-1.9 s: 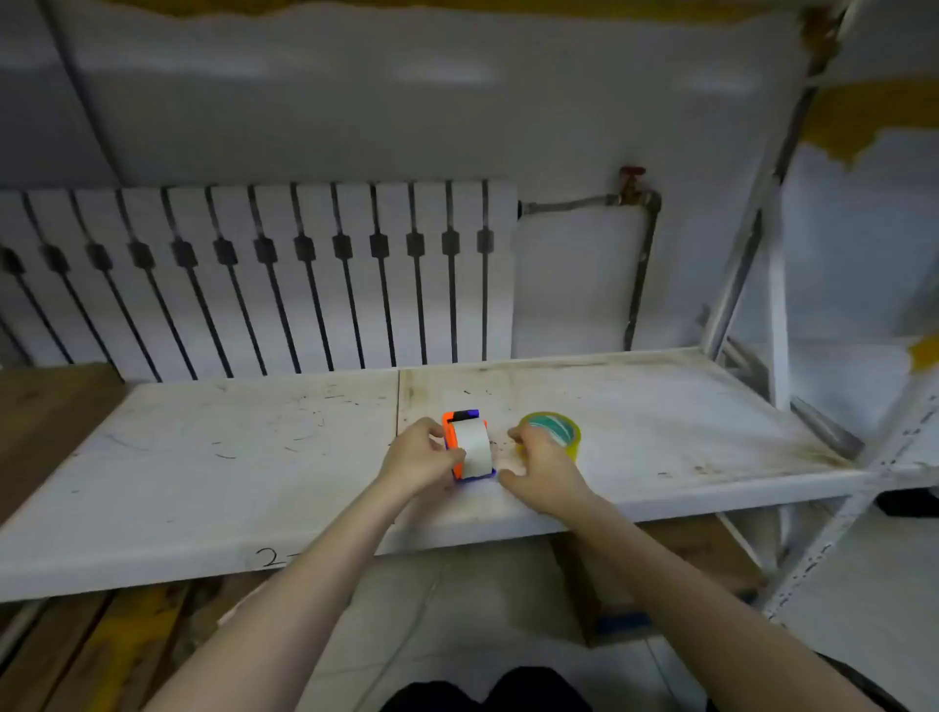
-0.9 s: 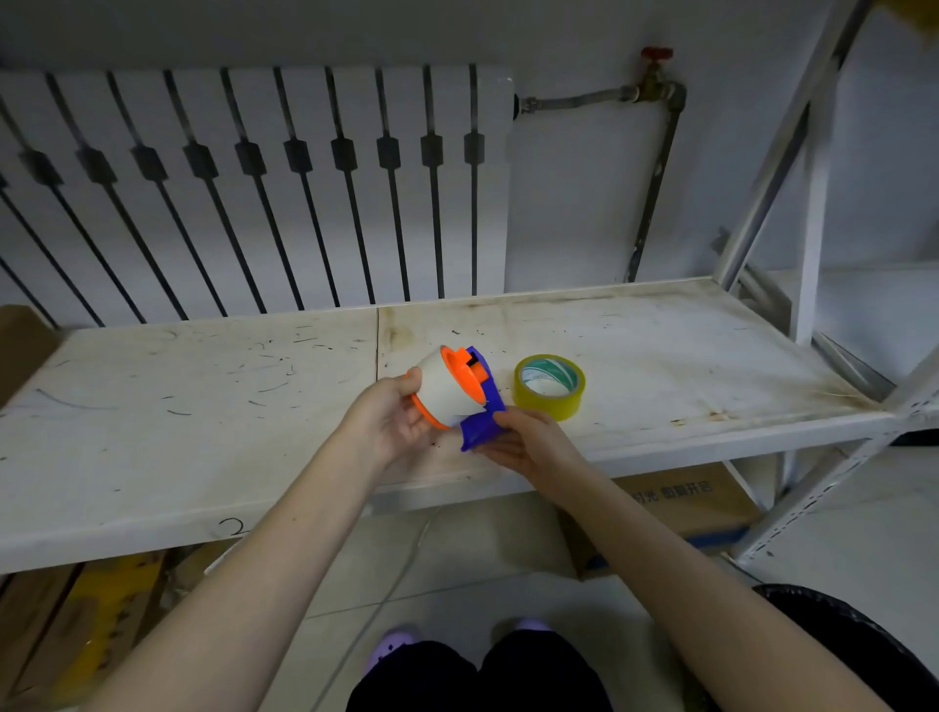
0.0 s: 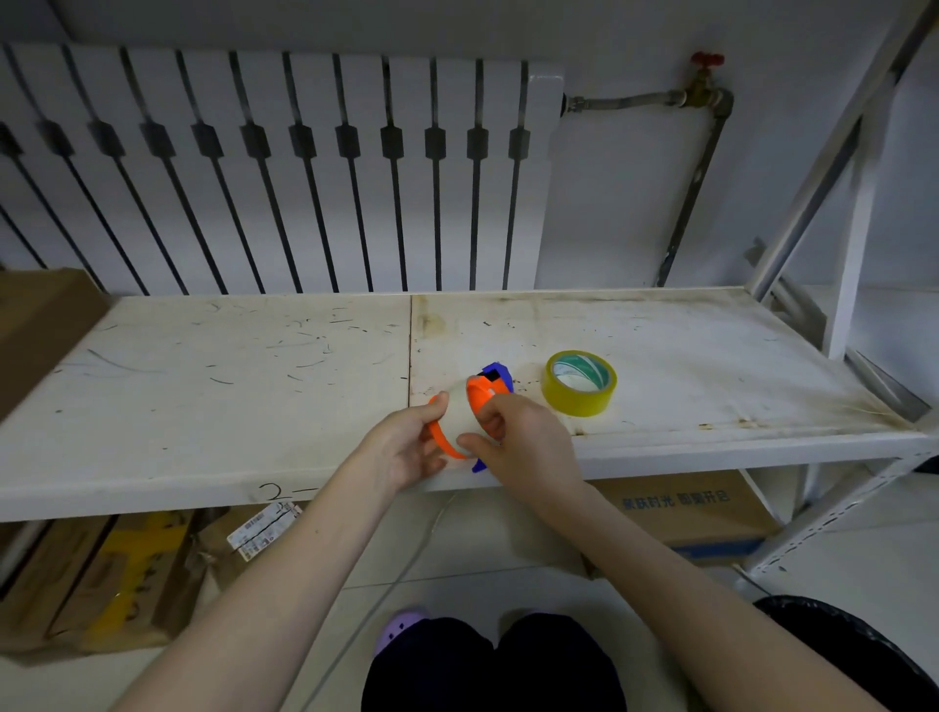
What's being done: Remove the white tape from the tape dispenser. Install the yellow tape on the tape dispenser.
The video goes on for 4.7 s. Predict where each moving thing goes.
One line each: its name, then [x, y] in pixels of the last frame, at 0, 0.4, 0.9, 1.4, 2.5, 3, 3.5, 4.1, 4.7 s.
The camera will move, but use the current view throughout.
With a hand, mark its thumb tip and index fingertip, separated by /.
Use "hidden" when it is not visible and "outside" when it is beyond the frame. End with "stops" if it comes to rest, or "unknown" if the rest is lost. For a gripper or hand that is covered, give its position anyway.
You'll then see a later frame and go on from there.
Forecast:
orange and blue tape dispenser: [477, 410] [482, 412] [471, 410] [494, 408] [473, 376] [484, 395] [483, 408] [483, 411] [493, 388]
white tape roll: [459, 420] [461, 418] [529, 351] [696, 355] [708, 371] stops
yellow tape roll: [578, 382] [578, 382] [578, 382] [578, 382] [578, 382] [579, 378] [566, 354] [552, 388] [531, 386]
left hand: [454, 397]/[457, 413] [436, 398]/[447, 412] [433, 390]/[441, 395] [466, 381]/[471, 383] [419, 376]/[430, 377] [451, 368]/[463, 377] [463, 388]/[473, 400] [460, 391]/[468, 400] [470, 376]/[486, 379]
right hand: [462, 432]/[480, 415] [475, 427]/[480, 418] [546, 377]/[545, 374] [699, 370]/[688, 371] [513, 419]/[519, 395] [570, 396]/[575, 378] [587, 375]/[574, 369] [572, 407]/[561, 402] [549, 397]/[538, 389]

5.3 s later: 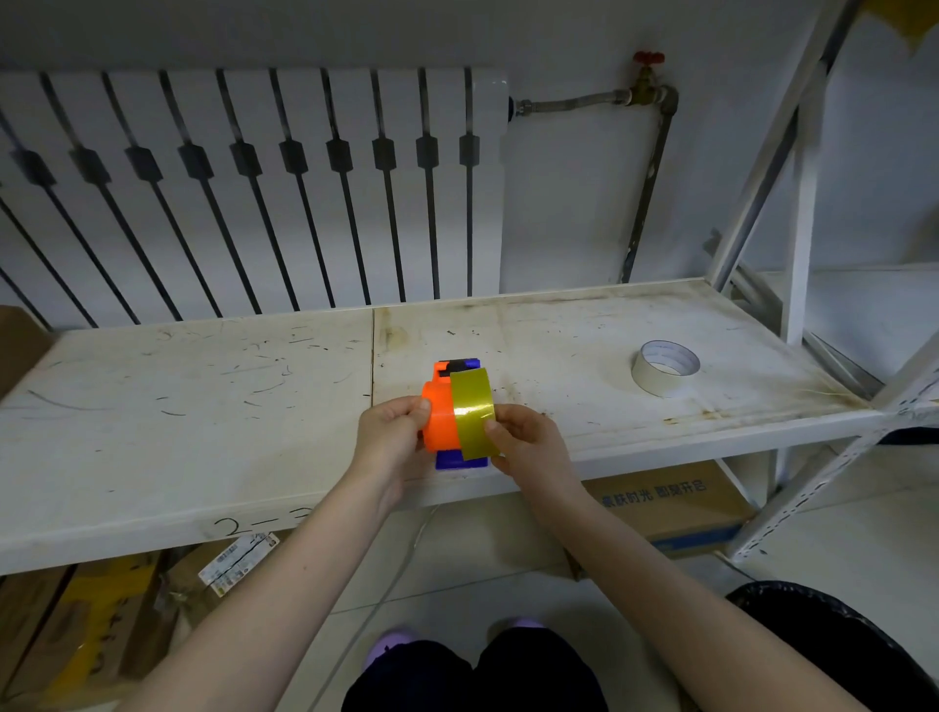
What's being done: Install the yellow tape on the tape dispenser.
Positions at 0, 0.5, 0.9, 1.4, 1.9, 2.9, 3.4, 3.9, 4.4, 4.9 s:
orange and blue tape dispenser: [446, 414] [452, 416] [447, 432] [465, 413] [466, 424] [457, 441] [458, 442] [453, 441] [459, 447] [465, 446]
yellow tape roll: [471, 414] [480, 409] [474, 428] [468, 408] [443, 413] [434, 441] [439, 438] [435, 432] [440, 440] [444, 443]
left hand: [425, 401]/[429, 399] [435, 400]/[444, 396] [442, 408]/[453, 406] [447, 383]/[469, 389] [441, 397]/[454, 393] [411, 459]/[438, 433] [418, 448]/[441, 434] [421, 420]/[423, 421] [429, 443]/[433, 440] [432, 440]/[428, 449]
right hand: [485, 416]/[475, 413] [461, 436]/[467, 408] [455, 481]/[457, 450] [448, 443]/[471, 389] [457, 470]/[476, 418] [453, 403]/[437, 399] [427, 418]/[437, 380] [425, 414]/[430, 377] [438, 485]/[447, 388] [443, 464]/[445, 420]

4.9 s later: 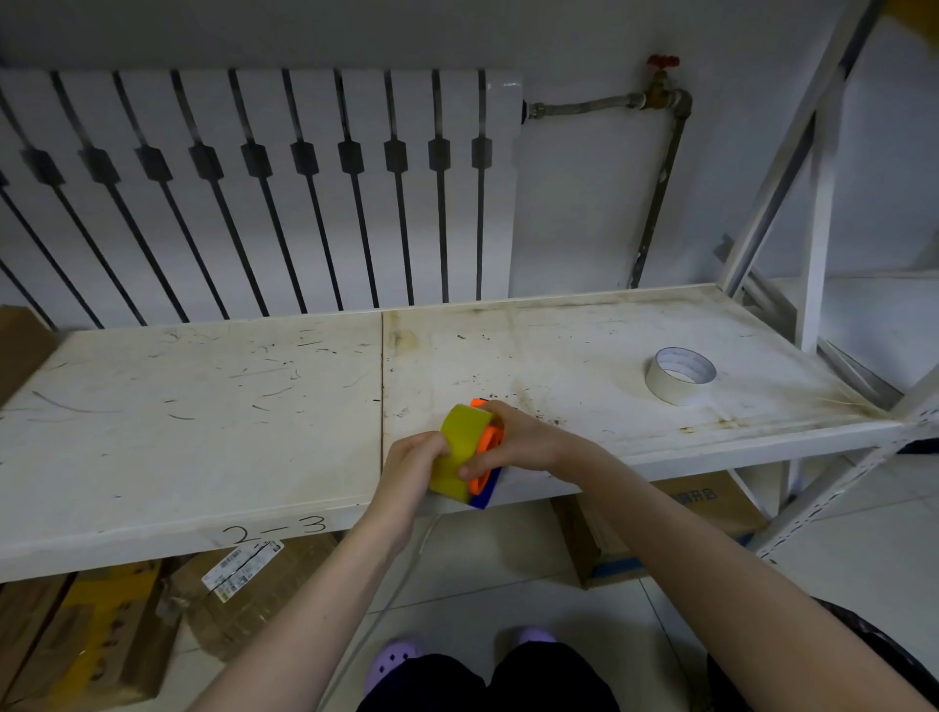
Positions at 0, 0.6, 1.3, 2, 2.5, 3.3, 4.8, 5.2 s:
left hand: [449, 449]/[444, 458] [449, 425]/[453, 433] [443, 429]/[448, 435] [448, 426]/[450, 437] [449, 462]/[473, 446] [445, 443]/[449, 452] [463, 460]/[466, 447] [465, 442]/[463, 445]
right hand: [458, 473]/[460, 428] [459, 498]/[452, 400] [449, 509]/[451, 423] [444, 501]/[468, 407] [450, 482]/[486, 404] [457, 460]/[481, 416] [450, 504]/[484, 413] [455, 515]/[474, 416]

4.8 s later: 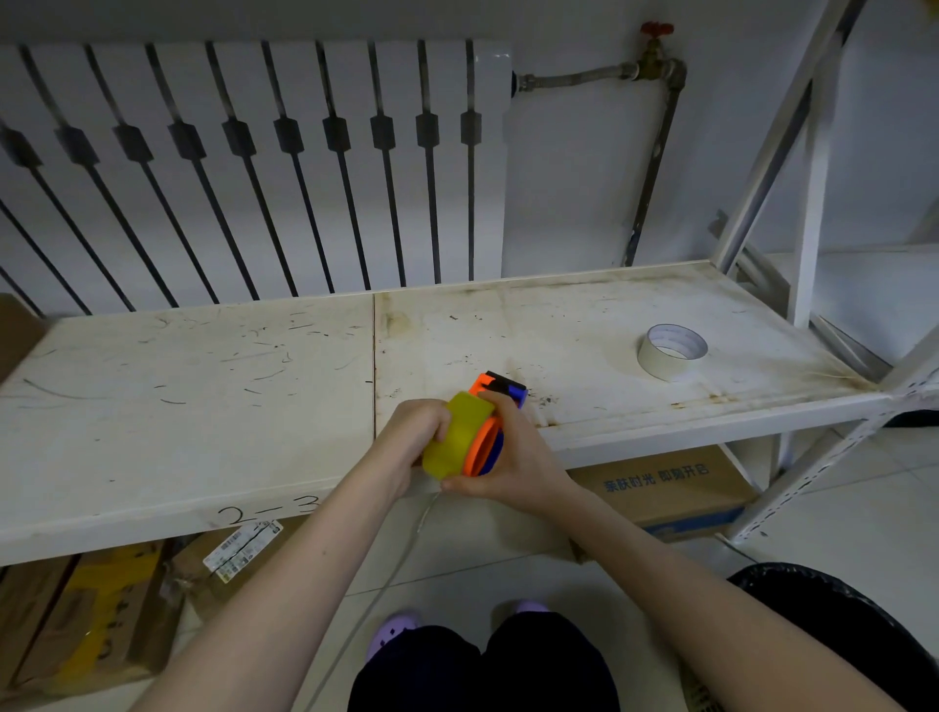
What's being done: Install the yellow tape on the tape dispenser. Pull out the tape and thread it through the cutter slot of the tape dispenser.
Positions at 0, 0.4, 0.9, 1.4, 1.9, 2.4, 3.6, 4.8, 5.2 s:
orange and blue tape dispenser: [486, 430] [483, 429] [486, 431] [482, 433] [483, 434] [484, 436] [466, 433] [471, 441] [474, 441]
yellow tape roll: [459, 436] [456, 445] [461, 432] [458, 428] [461, 432] [462, 432] [468, 436] [445, 423] [446, 425]
left hand: [453, 437]/[456, 424] [455, 419]/[453, 423] [451, 429]/[469, 421] [442, 428]/[462, 421] [445, 425]/[467, 416] [439, 423]/[457, 420] [495, 463]/[490, 434] [468, 415]/[438, 374] [466, 424]/[444, 385]
right hand: [441, 481]/[475, 391] [447, 492]/[465, 395] [449, 474]/[475, 394] [451, 480]/[472, 376] [457, 455]/[475, 386] [447, 466]/[468, 382] [481, 404]/[481, 404] [470, 346]/[476, 348] [496, 352]/[500, 355]

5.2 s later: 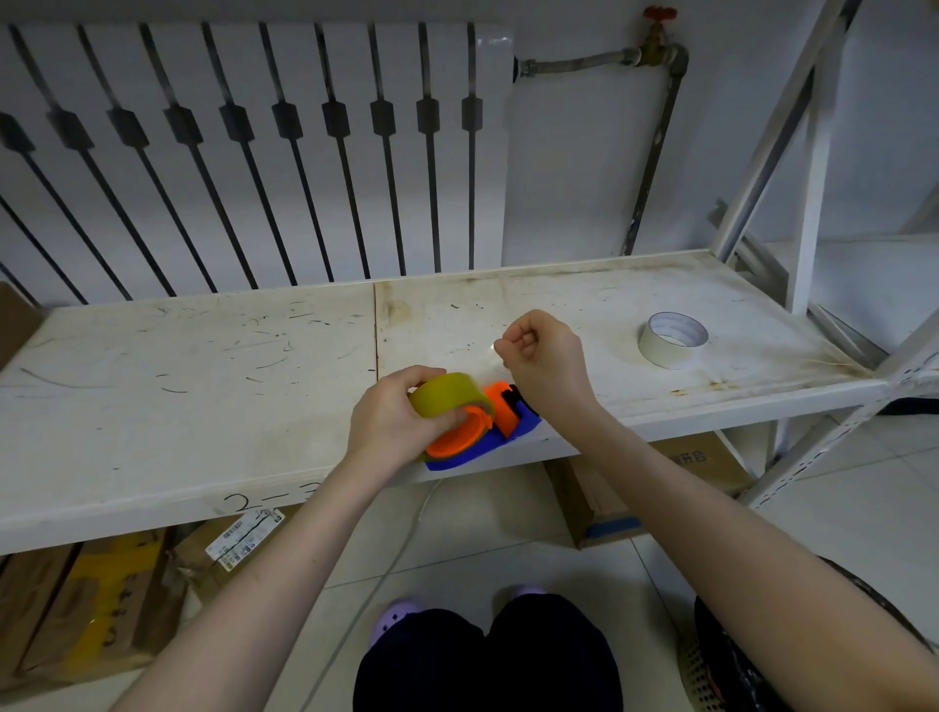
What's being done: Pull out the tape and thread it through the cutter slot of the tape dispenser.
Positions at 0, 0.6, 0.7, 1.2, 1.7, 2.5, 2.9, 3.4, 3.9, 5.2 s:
orange and blue tape dispenser: [480, 427] [479, 424] [479, 425] [477, 430] [484, 424] [488, 428] [485, 429] [431, 414] [445, 416] [452, 422]
yellow tape roll: [452, 411] [455, 411] [456, 413] [463, 411] [460, 414] [465, 415] [462, 414] [401, 399] [406, 397] [396, 390]
left hand: [472, 410]/[449, 372] [476, 400]/[452, 377] [478, 404]/[451, 377] [498, 400]/[458, 392] [478, 421]/[449, 368] [506, 412]/[474, 381] [502, 417]/[472, 388] [420, 408]/[424, 358] [462, 383]/[461, 348] [473, 430]/[481, 352]
right hand: [501, 339]/[505, 342] [508, 341]/[510, 342] [501, 336]/[499, 338] [443, 298]/[443, 303] [540, 267]/[544, 268] [552, 295]/[555, 297] [497, 274]/[495, 278] [522, 297]/[524, 300] [521, 347]/[537, 342] [533, 386]/[547, 383]

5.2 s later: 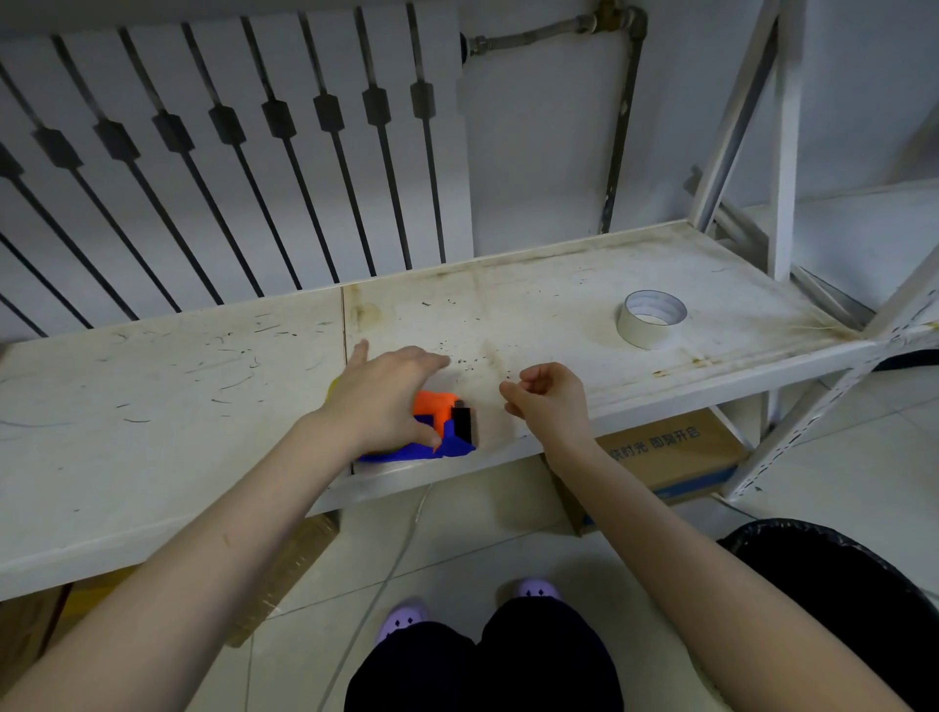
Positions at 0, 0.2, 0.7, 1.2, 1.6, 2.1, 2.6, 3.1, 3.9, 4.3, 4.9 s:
left hand: [443, 437]/[446, 354] [452, 436]/[468, 390] [420, 415]/[448, 415] [424, 416]/[447, 414] [424, 422]/[443, 419] [420, 425]/[431, 421] [421, 407]/[438, 409] [416, 420]/[430, 406] [464, 450]/[464, 362] [470, 458]/[451, 412] [468, 458]/[451, 417]
right hand: [505, 384]/[519, 379] [505, 396]/[520, 395] [500, 422]/[510, 420] [500, 418]/[510, 418] [501, 407]/[511, 410] [469, 410]/[509, 401] [461, 403]/[506, 389] [468, 399]/[501, 387] [502, 406]/[516, 400] [513, 414]/[519, 413] [525, 415]/[534, 414]

